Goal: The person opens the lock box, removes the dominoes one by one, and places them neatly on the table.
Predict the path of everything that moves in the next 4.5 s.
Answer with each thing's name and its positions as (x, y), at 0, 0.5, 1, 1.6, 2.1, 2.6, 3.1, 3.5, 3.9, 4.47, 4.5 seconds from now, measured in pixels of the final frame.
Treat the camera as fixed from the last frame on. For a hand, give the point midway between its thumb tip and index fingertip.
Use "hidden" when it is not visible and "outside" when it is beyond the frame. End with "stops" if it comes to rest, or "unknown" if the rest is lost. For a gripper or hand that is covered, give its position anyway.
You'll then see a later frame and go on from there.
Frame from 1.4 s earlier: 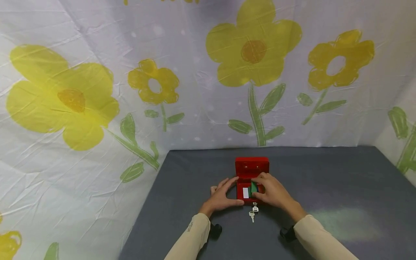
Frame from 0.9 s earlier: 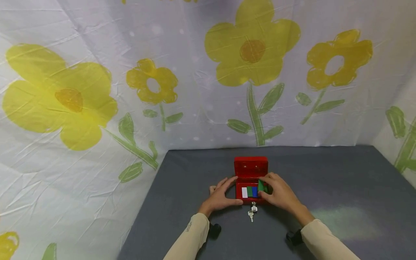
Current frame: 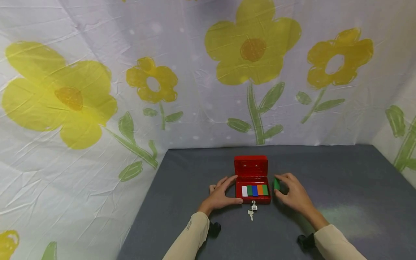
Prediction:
green domino: (276, 185) (282, 189) stops
right hand: (270, 183) (276, 186) (277, 189) (277, 189) (277, 189) (277, 189) (277, 189) (276, 186) (272, 183) (260, 184) (260, 184)

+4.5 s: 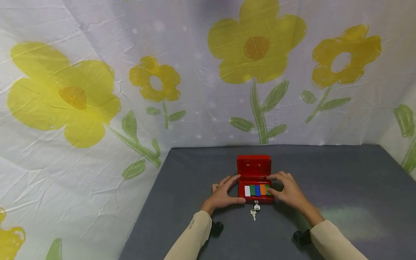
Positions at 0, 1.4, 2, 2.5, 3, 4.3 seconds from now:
right hand: (262, 184) (245, 189) stops

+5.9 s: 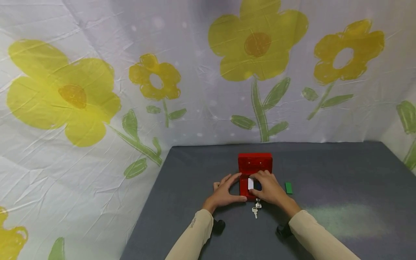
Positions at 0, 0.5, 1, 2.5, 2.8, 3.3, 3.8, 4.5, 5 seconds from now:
white domino: (251, 184) (252, 183) (256, 182) (278, 181) (282, 181) (291, 185) (296, 187) stops
right hand: (246, 184) (247, 183) (251, 182) (272, 181) (276, 181) (284, 184) (289, 186) stops

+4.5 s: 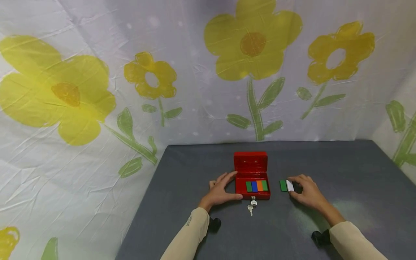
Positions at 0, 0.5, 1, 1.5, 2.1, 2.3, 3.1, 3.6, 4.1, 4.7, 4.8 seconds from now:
right hand: (284, 185) (283, 186) (283, 186) (283, 185) (283, 186) (282, 184) (280, 180) (272, 179) (262, 180) (250, 184) (249, 184)

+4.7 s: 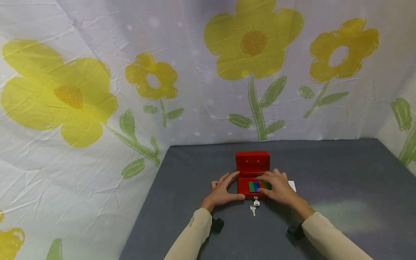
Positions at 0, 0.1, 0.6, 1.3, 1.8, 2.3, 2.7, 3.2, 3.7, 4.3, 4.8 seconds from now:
green domino: (252, 187) (252, 187) (252, 187) (252, 187) (252, 186) (251, 186) (251, 186) (251, 185) (252, 183) (261, 180) (270, 179)
right hand: (252, 184) (252, 184) (249, 185) (247, 185) (247, 186) (246, 186) (246, 186) (245, 184) (246, 181) (254, 179) (264, 178)

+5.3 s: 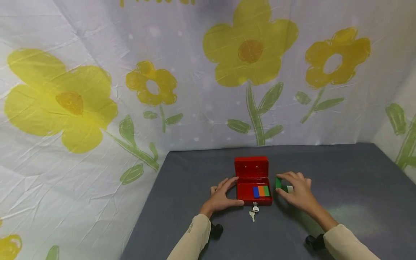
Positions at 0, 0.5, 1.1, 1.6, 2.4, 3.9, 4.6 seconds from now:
green domino: (278, 183) (286, 184) (295, 186) (297, 190) (297, 191) (296, 188) hidden
right hand: (271, 182) (279, 183) (288, 185) (291, 188) (290, 189) (288, 185) (271, 183)

